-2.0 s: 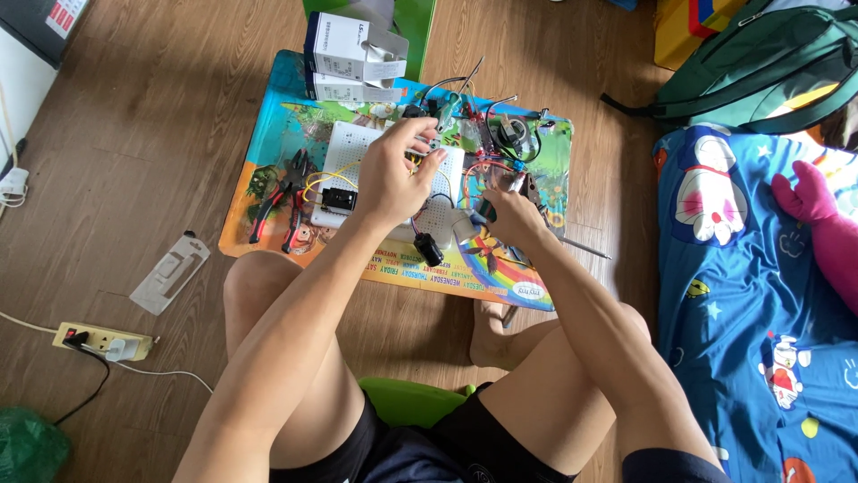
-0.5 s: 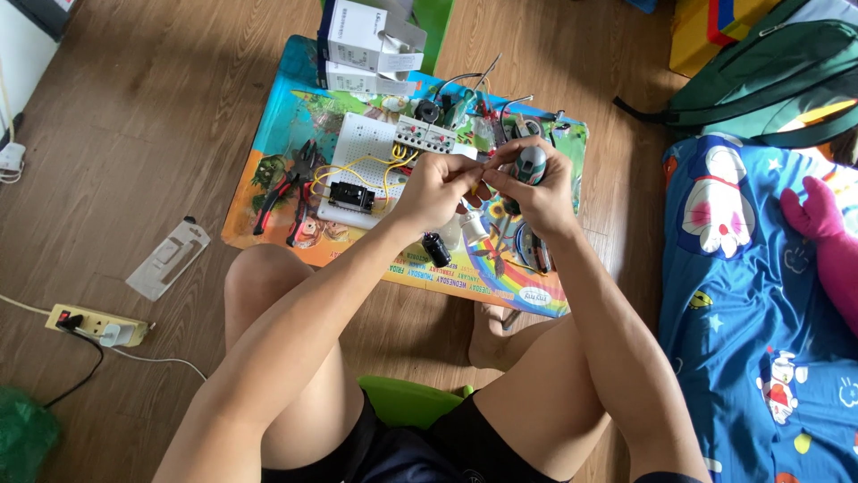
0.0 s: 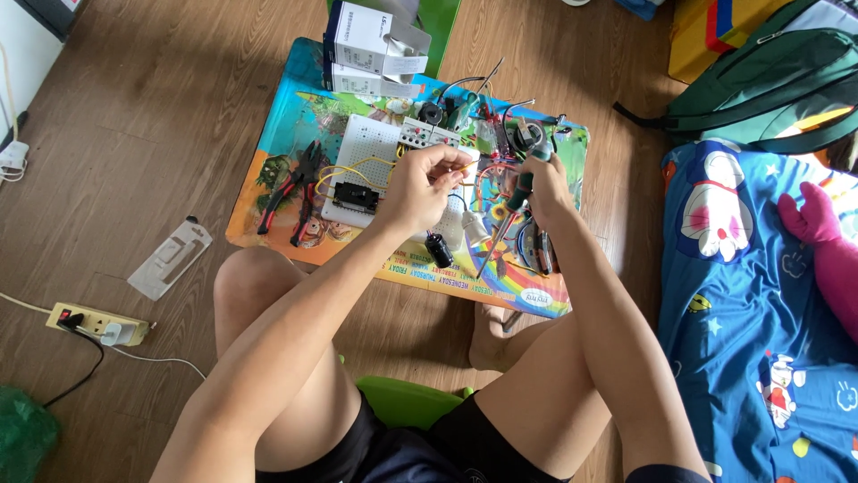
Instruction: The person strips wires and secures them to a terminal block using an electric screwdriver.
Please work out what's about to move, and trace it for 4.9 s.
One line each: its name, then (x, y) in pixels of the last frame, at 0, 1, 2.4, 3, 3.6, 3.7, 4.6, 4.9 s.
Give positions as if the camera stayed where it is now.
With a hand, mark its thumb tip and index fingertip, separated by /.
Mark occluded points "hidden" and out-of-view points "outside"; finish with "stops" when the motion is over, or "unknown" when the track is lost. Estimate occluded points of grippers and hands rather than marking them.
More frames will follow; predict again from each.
red and black pliers: (296, 188) (296, 188) (301, 170) (327, 98) (466, 175) (471, 178) stops
teal and grey electric screwdriver: (517, 197) (492, 217) stops
short yellow wire: (464, 172) (446, 169) (497, 173) (535, 149) (555, 171) stops
left hand: (460, 172)/(473, 166) (448, 174)/(453, 156) (303, 212)/(278, 197) (330, 121)/(298, 151) (448, 204)/(413, 198) (450, 203)/(411, 200) (454, 209)/(421, 200) (457, 213)/(421, 208)
right hand: (518, 162)/(527, 156) (476, 188)/(479, 173) (523, 161)/(519, 157) (536, 161)/(546, 139) (563, 183)/(562, 165) (567, 181)/(566, 162) (569, 175)/(569, 158) (564, 174)/(568, 157)

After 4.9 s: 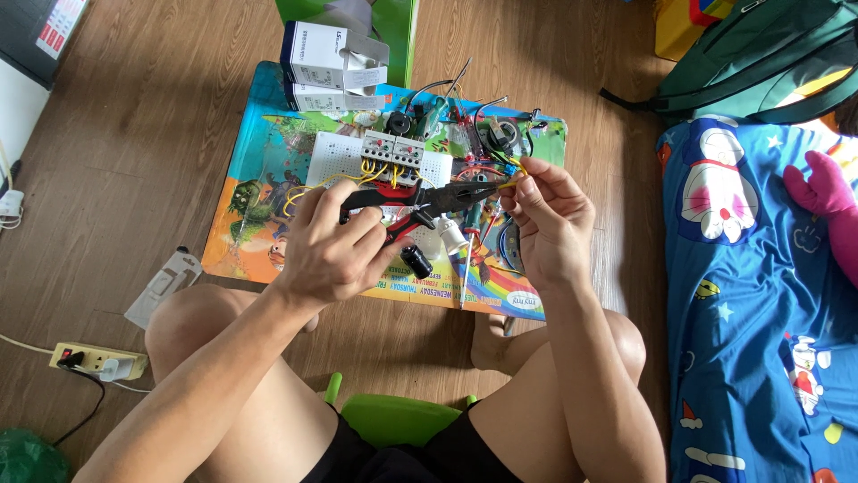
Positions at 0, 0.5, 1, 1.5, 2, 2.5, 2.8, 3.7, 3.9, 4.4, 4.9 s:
red and black pliers: (416, 205) (409, 222) (408, 207) (415, 204) (418, 206) (416, 219) (416, 234) (421, 201) (421, 202) (422, 204) (418, 210)
left hand: (412, 234)/(377, 232) (399, 241)/(361, 268) (409, 239)/(374, 242) (413, 234)/(376, 236) (415, 234)/(381, 236) (401, 239)/(364, 270) (387, 241)/(354, 271) (417, 231)/(383, 236) (419, 231)/(383, 235) (418, 233)/(386, 234) (408, 241)/(379, 260)
right hand: (526, 180)/(529, 161) (514, 186)/(529, 155) (524, 179)/(531, 163) (534, 174)/(534, 164) (528, 174)/(529, 165) (521, 180)/(530, 166) (516, 193)/(528, 181) (527, 172)/(533, 168) (526, 172)/(532, 170) (524, 171)/(529, 169) (518, 175)/(540, 156)

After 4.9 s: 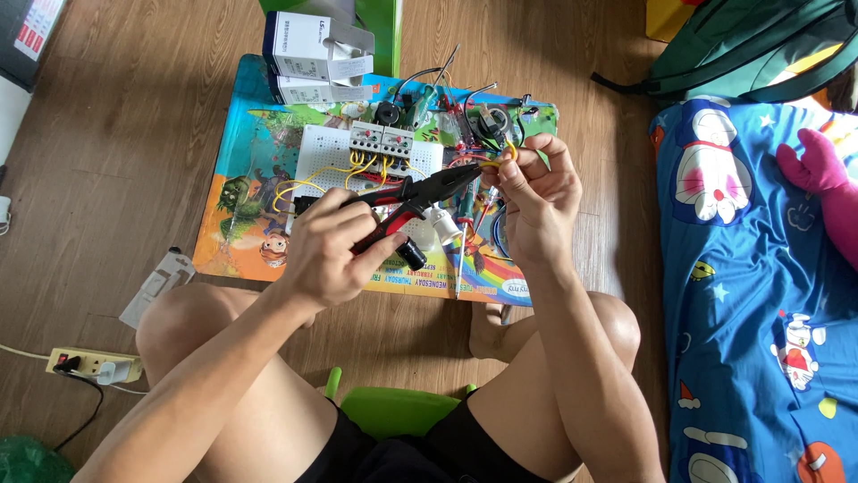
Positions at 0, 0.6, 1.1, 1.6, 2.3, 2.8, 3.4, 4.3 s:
red and black pliers: (406, 201) (402, 210) (407, 195) (407, 198) (407, 199) (404, 203) (387, 196) (399, 209)
short yellow wire: (508, 156) (524, 155) (520, 155) (515, 156) (515, 156) (510, 159) (487, 175) (491, 205)
left hand: (397, 234)/(369, 254) (396, 243)/(365, 253) (400, 229)/(366, 237) (401, 228)/(365, 235) (401, 229)/(365, 237) (398, 237)/(364, 253) (381, 229)/(352, 242) (381, 236)/(352, 239)
right hand: (510, 162)/(532, 141) (529, 161)/(553, 152) (526, 160)/(543, 165) (521, 163)/(538, 167) (521, 162)/(539, 165) (514, 163)/(539, 159) (496, 175)/(497, 164) (502, 189)/(493, 182)

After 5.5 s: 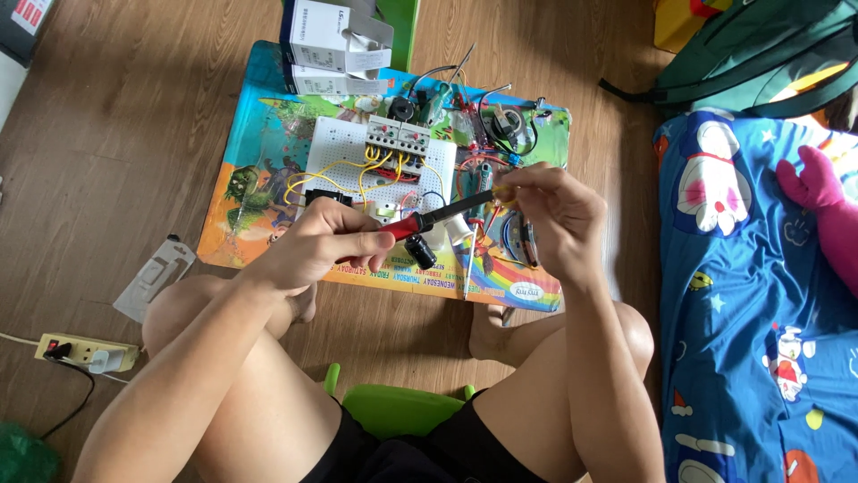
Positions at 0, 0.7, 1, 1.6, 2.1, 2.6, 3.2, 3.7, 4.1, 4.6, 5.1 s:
red and black pliers: (413, 225) (415, 202) (420, 205) (421, 206) (419, 209) (417, 228) (418, 204) stops
left hand: (394, 239)/(366, 272) (404, 228)/(369, 234) (407, 229)/(373, 234) (404, 230)/(375, 231) (406, 238)/(375, 245) (393, 247)/(364, 276) (413, 233)/(375, 239) stops
right hand: (516, 187)/(503, 183) (527, 177)/(521, 190) (520, 181)/(518, 189) (516, 181)/(514, 190) (510, 184)/(506, 191) (508, 184)/(500, 191) (514, 176)/(510, 177) stops

